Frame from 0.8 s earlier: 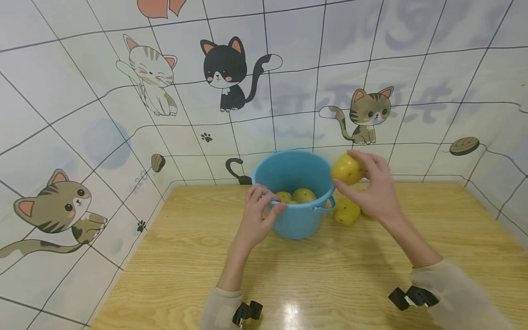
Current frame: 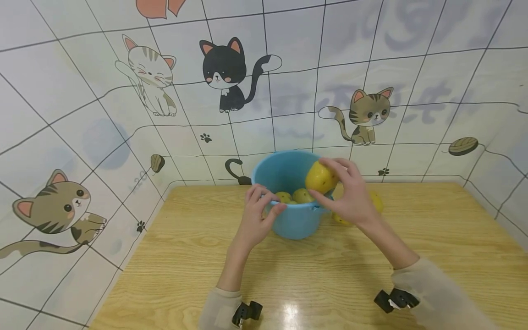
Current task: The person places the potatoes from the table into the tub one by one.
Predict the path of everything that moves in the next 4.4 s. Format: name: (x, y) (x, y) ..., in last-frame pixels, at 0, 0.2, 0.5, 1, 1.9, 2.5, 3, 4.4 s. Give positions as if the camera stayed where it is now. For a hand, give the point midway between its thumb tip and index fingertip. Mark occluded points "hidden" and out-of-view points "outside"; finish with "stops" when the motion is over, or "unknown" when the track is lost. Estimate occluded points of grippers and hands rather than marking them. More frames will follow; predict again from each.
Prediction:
yellow potato: (321, 178) (316, 180) (313, 198) stops
right hand: (320, 178) (316, 181) (317, 181) (325, 179) (352, 177) (368, 182) (374, 190) (371, 199)

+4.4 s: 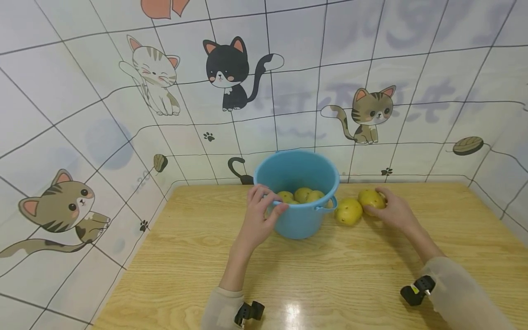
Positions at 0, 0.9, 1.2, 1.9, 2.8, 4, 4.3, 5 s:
yellow potato: (371, 201) (373, 187) (365, 180) (358, 171) (344, 166) (275, 194) stops
right hand: (374, 197) (375, 185) (368, 179) (361, 170) (346, 166) (331, 173) (332, 173) (347, 175)

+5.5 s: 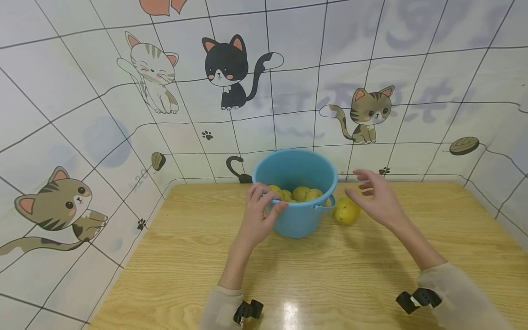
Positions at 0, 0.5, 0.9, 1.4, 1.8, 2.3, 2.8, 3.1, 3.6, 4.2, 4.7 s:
yellow potato: (346, 211) (346, 211) (346, 211) (348, 209) (347, 208) (347, 208) (351, 197) (354, 189) (356, 177) (351, 170) (333, 172)
right hand: (353, 181) (355, 189) (352, 197) (348, 204) (346, 207) (346, 207) (351, 195) (355, 188) (357, 176) (352, 169) (336, 172)

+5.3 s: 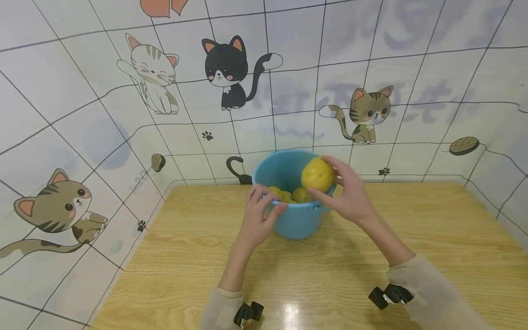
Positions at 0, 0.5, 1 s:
yellow potato: (318, 176) (296, 196) (296, 196)

